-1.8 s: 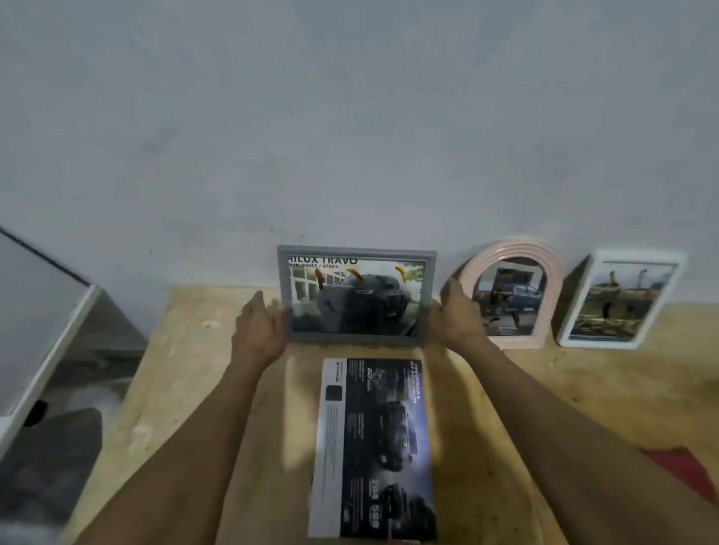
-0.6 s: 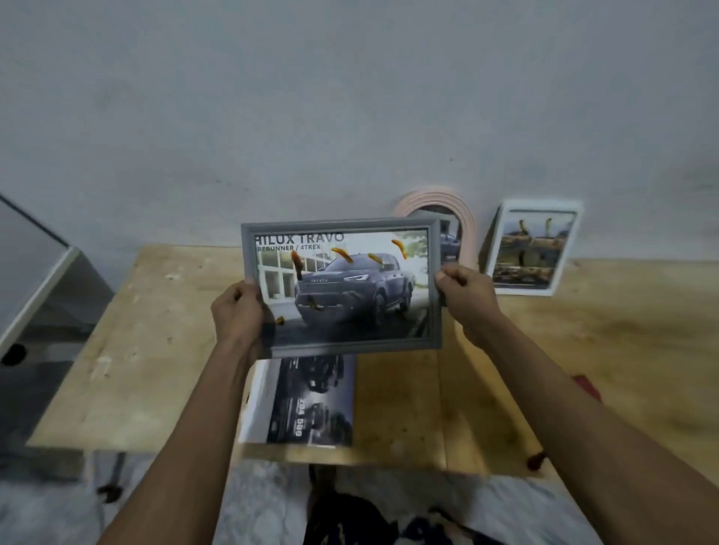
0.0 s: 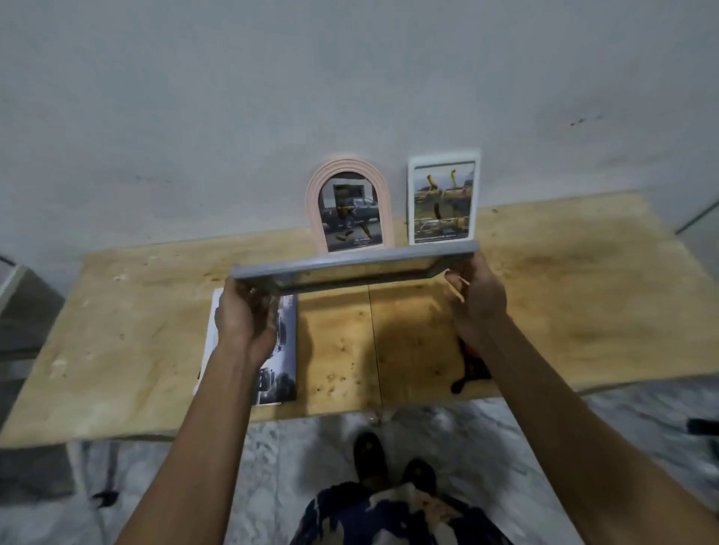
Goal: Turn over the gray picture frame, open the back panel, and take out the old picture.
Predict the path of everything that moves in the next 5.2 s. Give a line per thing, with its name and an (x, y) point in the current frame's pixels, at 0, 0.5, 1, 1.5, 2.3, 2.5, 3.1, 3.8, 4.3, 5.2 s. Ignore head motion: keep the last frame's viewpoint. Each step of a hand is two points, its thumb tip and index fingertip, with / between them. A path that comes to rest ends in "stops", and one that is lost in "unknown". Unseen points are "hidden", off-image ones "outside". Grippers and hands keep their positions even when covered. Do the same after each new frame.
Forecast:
gray picture frame: (354, 273) (366, 335) (372, 344) stops
stained brown back panel: hidden (362, 329) (372, 340) (375, 341) (373, 340) (374, 339) (379, 342) (393, 341) (396, 339) (413, 335)
Hilux Travo / Double Cab picture: (354, 275) hidden hidden hidden hidden hidden hidden (354, 362) stops
left hand: (244, 270)/(260, 273) (286, 342)/(284, 333) (304, 369)/(298, 358) (320, 370)/(306, 351) (343, 380)/(316, 348) (341, 381)/(317, 349) (347, 382)/(313, 345) (357, 382)/(313, 341) (359, 383)/(314, 341) (358, 393)/(315, 340)
right hand: (464, 248)/(448, 254) (453, 347)/(443, 335) (440, 350)/(440, 338) (439, 366)/(447, 344) (442, 342)/(467, 345) (436, 337)/(449, 341) (441, 341)/(446, 353) (453, 340)/(454, 345) (459, 336)/(456, 324) (463, 332)/(479, 325)

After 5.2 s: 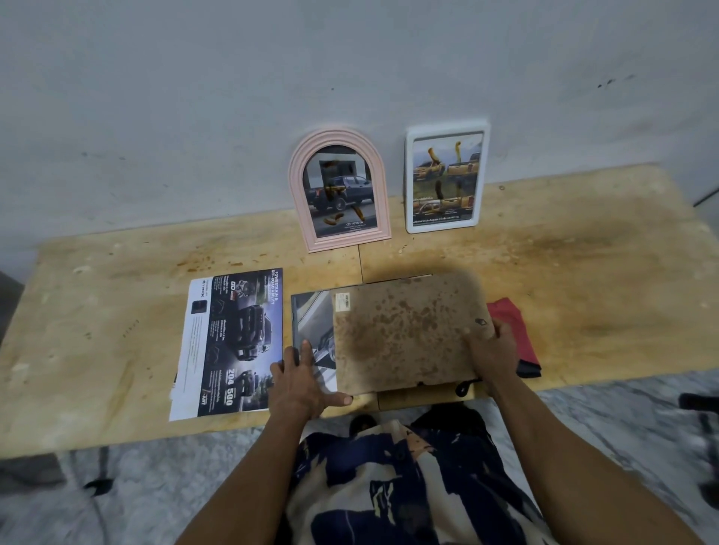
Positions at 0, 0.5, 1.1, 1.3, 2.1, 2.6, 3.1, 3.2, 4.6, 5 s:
stained brown back panel: (412, 331) (416, 330) (410, 316) (434, 309) (491, 279) (487, 278) (491, 276) (493, 275) (513, 261) (513, 261)
Hilux Travo / Double Cab picture: (315, 326) (315, 326) (315, 326) (315, 326) (315, 326) (315, 326) (315, 326) (315, 326) (365, 332) (366, 331)
left hand: (353, 399)/(305, 339) (354, 410)/(304, 341) (323, 313)/(336, 317) (381, 313)/(375, 300) (478, 279)/(447, 269) (466, 279)/(443, 273) (472, 278)/(471, 271) (471, 280)/(456, 272) (348, 355)/(304, 345) (347, 355)/(304, 343)
right hand: (468, 329)/(485, 320) (490, 329)/(496, 316) (497, 320)/(504, 305) (529, 307)/(540, 303) (584, 267)/(597, 258) (574, 272)/(583, 263) (569, 274)/(587, 258) (558, 270)/(577, 253) (409, 343)/(435, 318) (411, 342)/(425, 321)

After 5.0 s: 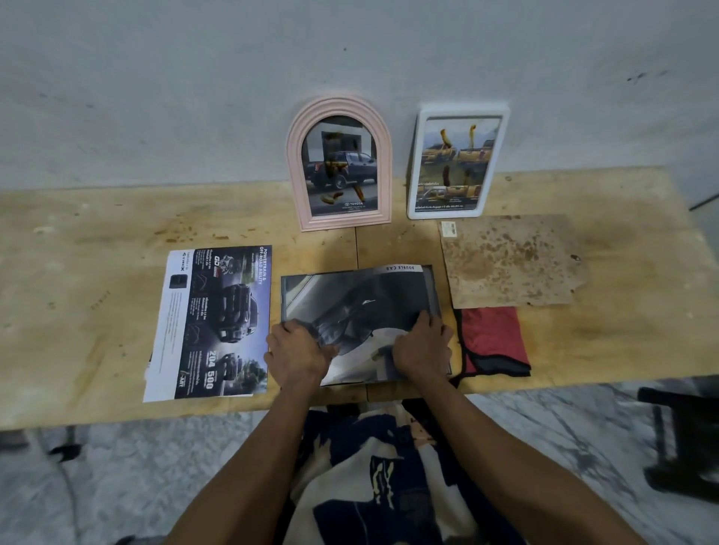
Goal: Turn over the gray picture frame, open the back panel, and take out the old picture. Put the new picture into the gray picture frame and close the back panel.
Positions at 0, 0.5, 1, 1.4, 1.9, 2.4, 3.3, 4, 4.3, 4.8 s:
Hilux Travo / Double Cab picture: (362, 324) (359, 321) (361, 308) (329, 330) (228, 393) (134, 341) (98, 331) (100, 324) (83, 324) (83, 324)
left hand: (338, 344)/(293, 329) (338, 345)/(292, 329) (306, 314)/(278, 325) (237, 367)/(232, 370) (143, 480)/(134, 473) (55, 422)/(59, 411) (14, 353)/(14, 340) (33, 339)/(22, 331) (124, 335)/(127, 338) (157, 324)/(155, 315)
right hand: (406, 336)/(421, 314) (392, 322)/(425, 305) (402, 317)/(406, 296) (399, 354)/(393, 333) (318, 440)/(326, 426) (173, 371)/(169, 349) (125, 328)/(132, 320) (135, 326)/(145, 312) (210, 337)/(237, 321) (231, 323)/(258, 306)

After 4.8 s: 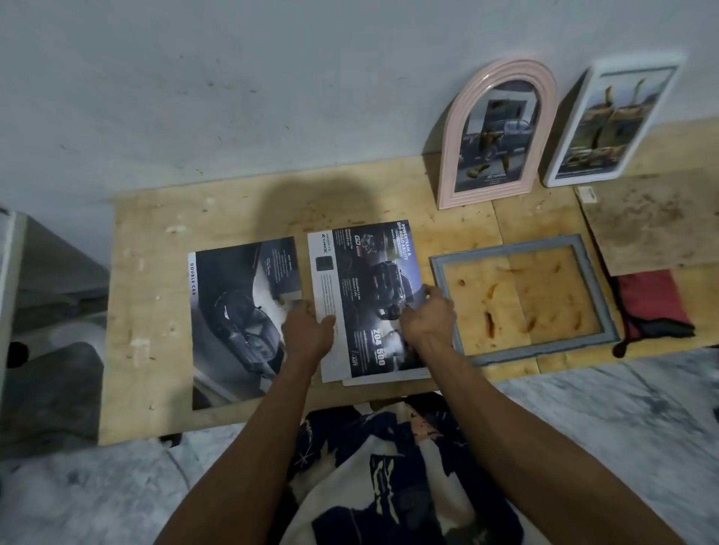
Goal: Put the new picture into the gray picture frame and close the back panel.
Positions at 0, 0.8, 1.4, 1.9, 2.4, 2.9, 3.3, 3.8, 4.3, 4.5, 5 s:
purple truck brochure picture with white strip: (368, 299) (375, 294) (393, 349) (503, 343) (536, 309) (525, 299) (520, 299) stops
left hand: (331, 316)/(319, 307) (325, 320)/(316, 321) (367, 413)/(342, 395) (443, 368)/(437, 349) (484, 328)/(465, 311) (481, 332)/(467, 319) (482, 339)/(459, 311) (500, 338)/(462, 309) (508, 353)/(459, 314) (512, 350)/(461, 316) (610, 274)/(568, 259)
right hand: (405, 309)/(422, 290) (421, 291)/(427, 279) (445, 390)/(447, 379) (600, 356)/(600, 338) (626, 312)/(624, 309) (604, 298)/(601, 289) (603, 302)/(597, 276) (588, 315)/(586, 280) (592, 336)/(588, 303) (607, 334)/(600, 303) (677, 276)/(676, 254)

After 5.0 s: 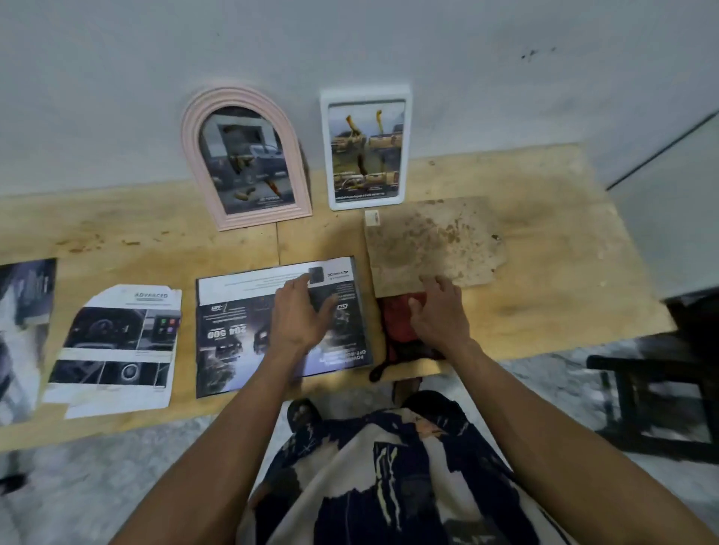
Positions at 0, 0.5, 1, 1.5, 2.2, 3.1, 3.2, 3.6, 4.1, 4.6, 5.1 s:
stained brown back panel: (434, 246) (434, 244) (432, 250) (432, 245) (325, 307) (340, 314) (336, 315) (314, 317) (297, 320) (287, 322) (283, 325)
left hand: (337, 296)/(310, 281) (400, 262)/(389, 263) (401, 258)/(380, 266) (390, 246)/(385, 253) (246, 328)/(233, 342) (208, 350)/(197, 340) (209, 351)/(200, 339) (203, 351)/(200, 335) (203, 349)/(197, 338) (216, 341)/(201, 342) (266, 343)/(235, 292)
right hand: (416, 298)/(424, 276) (495, 250)/(499, 241) (501, 240)/(505, 238) (494, 236)/(505, 238) (358, 281)/(390, 272) (366, 290)/(399, 277) (365, 292)/(394, 279) (341, 291)/(375, 278) (321, 295)/(362, 289) (314, 299)/(366, 284) (301, 317)/(325, 270)

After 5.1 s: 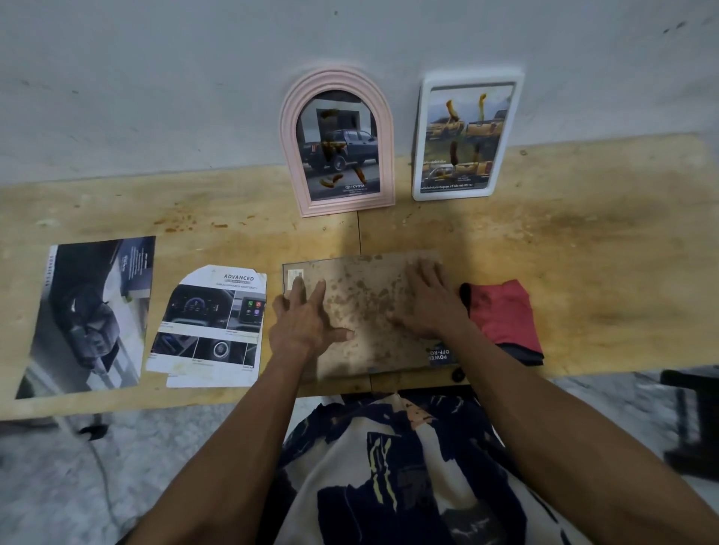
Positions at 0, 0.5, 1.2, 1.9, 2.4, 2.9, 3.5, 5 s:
gray picture frame: (364, 316) (364, 316) (364, 316) (365, 315) (362, 305) (358, 247) (335, 277) (366, 306)
purple truck brochure picture with white strip: hidden hidden hidden hidden hidden (361, 240) (341, 269) (363, 303)
left hand: (354, 334)/(323, 280) (355, 334)/(330, 278) (320, 368)/(306, 303) (317, 354)/(293, 358) (295, 332)/(280, 323) (225, 235)/(245, 253) (215, 242)/(235, 248) (304, 325)/(295, 330)
right hand: (389, 310)/(413, 263) (390, 314)/(410, 267) (410, 347)/(411, 297) (435, 329)/(445, 307) (429, 306)/(446, 293) (444, 208)/(456, 226) (434, 242)/(432, 246) (475, 311)/(497, 294)

